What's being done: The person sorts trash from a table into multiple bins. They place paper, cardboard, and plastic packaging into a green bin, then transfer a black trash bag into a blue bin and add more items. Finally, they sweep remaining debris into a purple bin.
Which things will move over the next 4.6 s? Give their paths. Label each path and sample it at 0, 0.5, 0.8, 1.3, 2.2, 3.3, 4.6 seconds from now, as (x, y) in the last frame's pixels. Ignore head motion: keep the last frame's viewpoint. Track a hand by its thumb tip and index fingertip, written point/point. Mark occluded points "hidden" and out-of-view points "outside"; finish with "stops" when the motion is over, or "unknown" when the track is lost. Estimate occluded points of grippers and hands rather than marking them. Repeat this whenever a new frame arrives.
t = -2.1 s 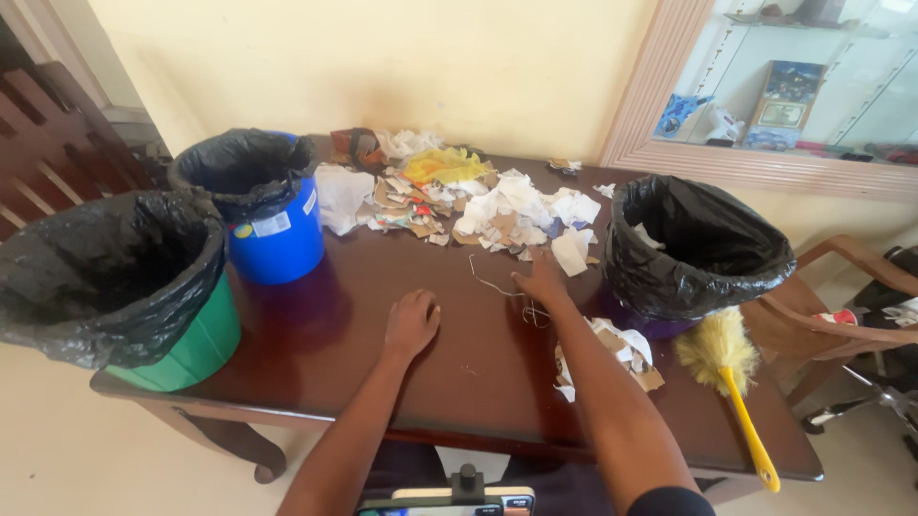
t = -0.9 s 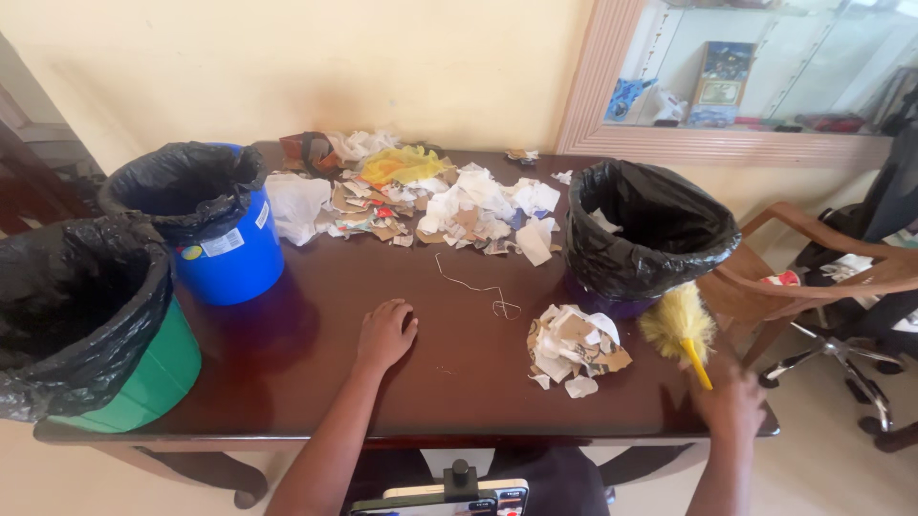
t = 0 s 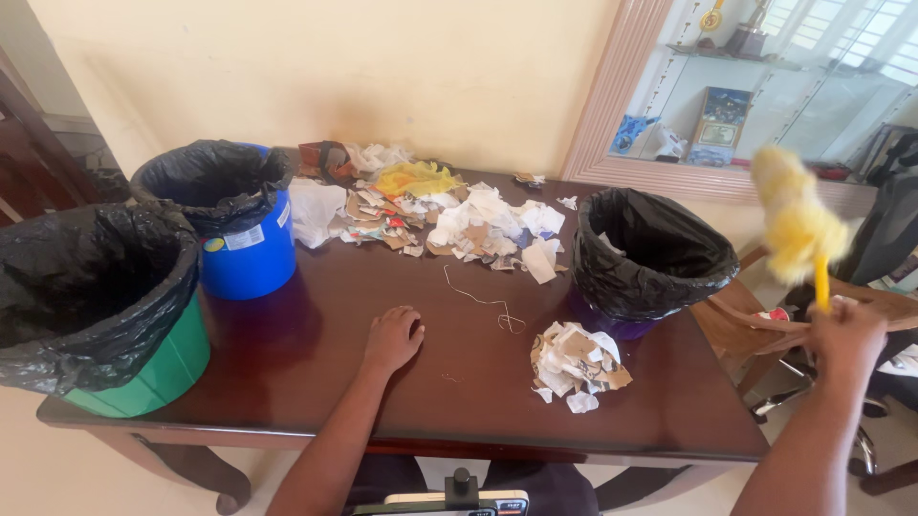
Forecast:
yellow feather duster: (810, 244) (665, 138) (585, 164) (550, 203) (614, 145) (695, 349) (671, 355)
large heap of white paper scraps: (485, 225) (485, 225) (485, 225) (475, 225) (437, 263) stops
left hand: (421, 329)/(416, 318) (418, 329)/(413, 317) (418, 329)/(413, 319) (418, 329)/(413, 318) (414, 324)/(401, 293) (420, 327)/(409, 302) (420, 326)/(408, 299)
right hand: (815, 312)/(821, 303) (709, 173)/(715, 164) (627, 178)/(622, 176) (599, 204)/(594, 204) (716, 183)/(711, 172) (698, 397)/(709, 378) (586, 326)/(592, 314)

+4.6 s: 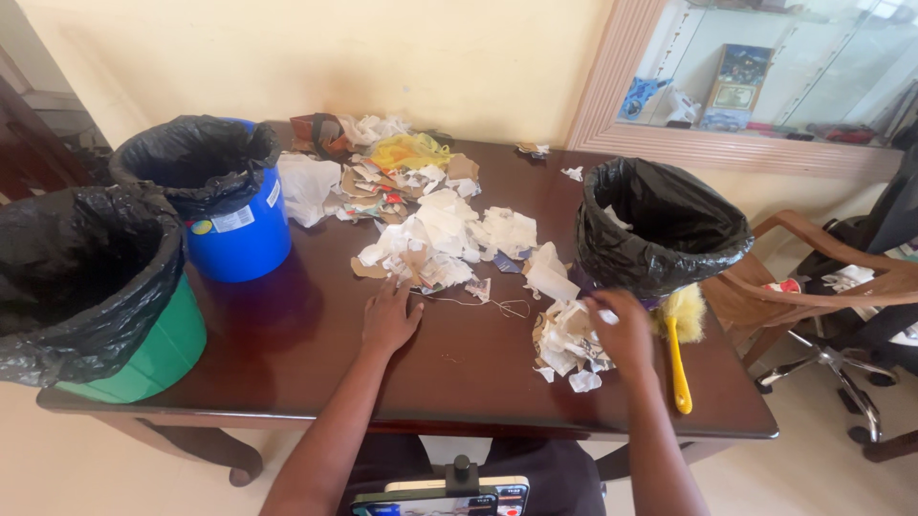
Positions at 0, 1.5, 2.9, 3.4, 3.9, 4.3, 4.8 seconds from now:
large heap of white paper scraps: (436, 241) (419, 246) (400, 254) stops
small pile of paper and cardboard scraps: (569, 341) (569, 341) (569, 341) (569, 341) (569, 341) (585, 351) (536, 340)
white rectangular paper strip: hidden hidden hidden (444, 294) (480, 305) (530, 349) (491, 341)
left hand: (420, 307)/(407, 280) (451, 335)/(453, 307) (404, 301)/(398, 289) (432, 316)/(431, 299) stops
right hand: (590, 306)/(596, 294) (490, 268)/(502, 239) (439, 306)/(434, 287) (457, 309)/(453, 294) (489, 313)/(482, 299) (572, 340)/(577, 322) (493, 335)/(515, 307)

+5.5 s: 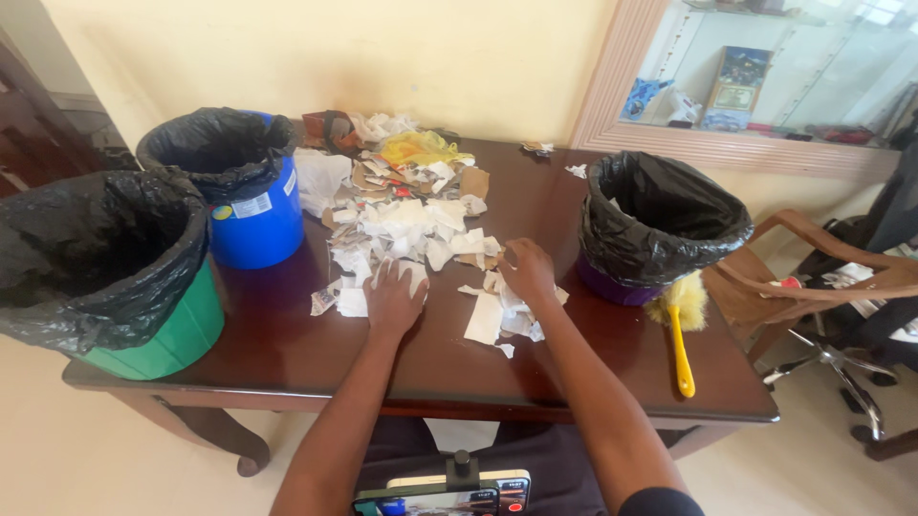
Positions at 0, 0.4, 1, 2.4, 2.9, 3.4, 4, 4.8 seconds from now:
brown cardboard piece: hidden hidden (522, 285) (521, 268) (541, 285) stops
left hand: (424, 283)/(409, 271) (423, 279)/(411, 266) (425, 284)/(416, 266) (428, 285)/(417, 275) (460, 291)/(455, 280) (439, 277)/(433, 267) (422, 248)/(420, 240) (407, 243)/(411, 232)
right hand: (499, 260)/(507, 244) (467, 267)/(464, 234) (438, 262)/(433, 257) (545, 271)/(541, 263) (553, 286)/(556, 284) (562, 283)/(559, 290) stops

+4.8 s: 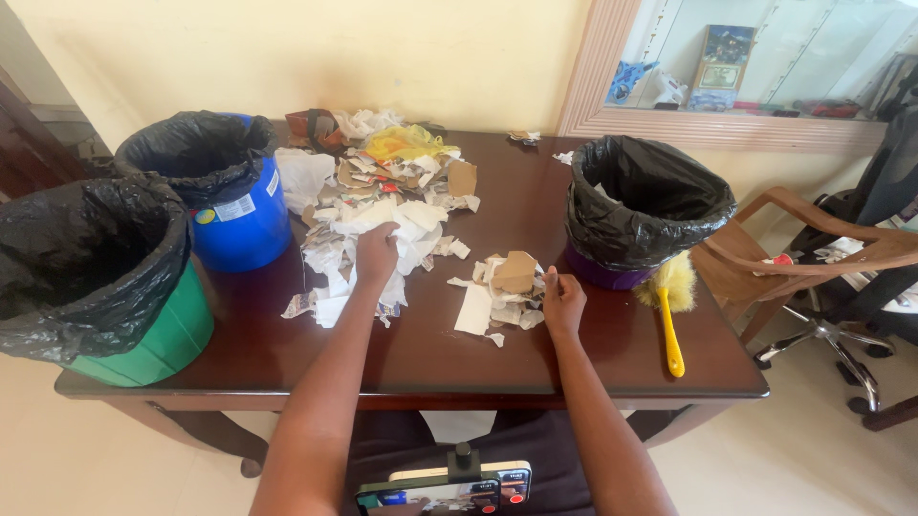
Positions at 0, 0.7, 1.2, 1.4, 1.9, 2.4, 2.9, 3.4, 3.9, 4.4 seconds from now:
torn white paper piece: (373, 219) (375, 221) (471, 247) (491, 275) (498, 275) stops
folded white paper scraps: (328, 310) (328, 310) (328, 310) (328, 310) (328, 310) (328, 310) (343, 308) (362, 295) (370, 293) (385, 291)
left hand: (394, 238)/(397, 226) (390, 234)/(389, 221) (462, 260)/(460, 239) (491, 291)/(485, 269) (515, 307)/(500, 274) (443, 283)/(432, 266) (344, 320)/(333, 307) (372, 306)/(368, 301) (372, 302)/(373, 295) (390, 316)/(387, 304)
right hand: (549, 270)/(546, 280) (549, 270)/(545, 281) (547, 271)/(549, 279) (547, 272)/(550, 279) (548, 271)/(550, 272) (554, 271)/(556, 271) (550, 269)/(551, 272) (463, 303)/(462, 290) (402, 320)/(397, 312) (427, 298)/(425, 288)

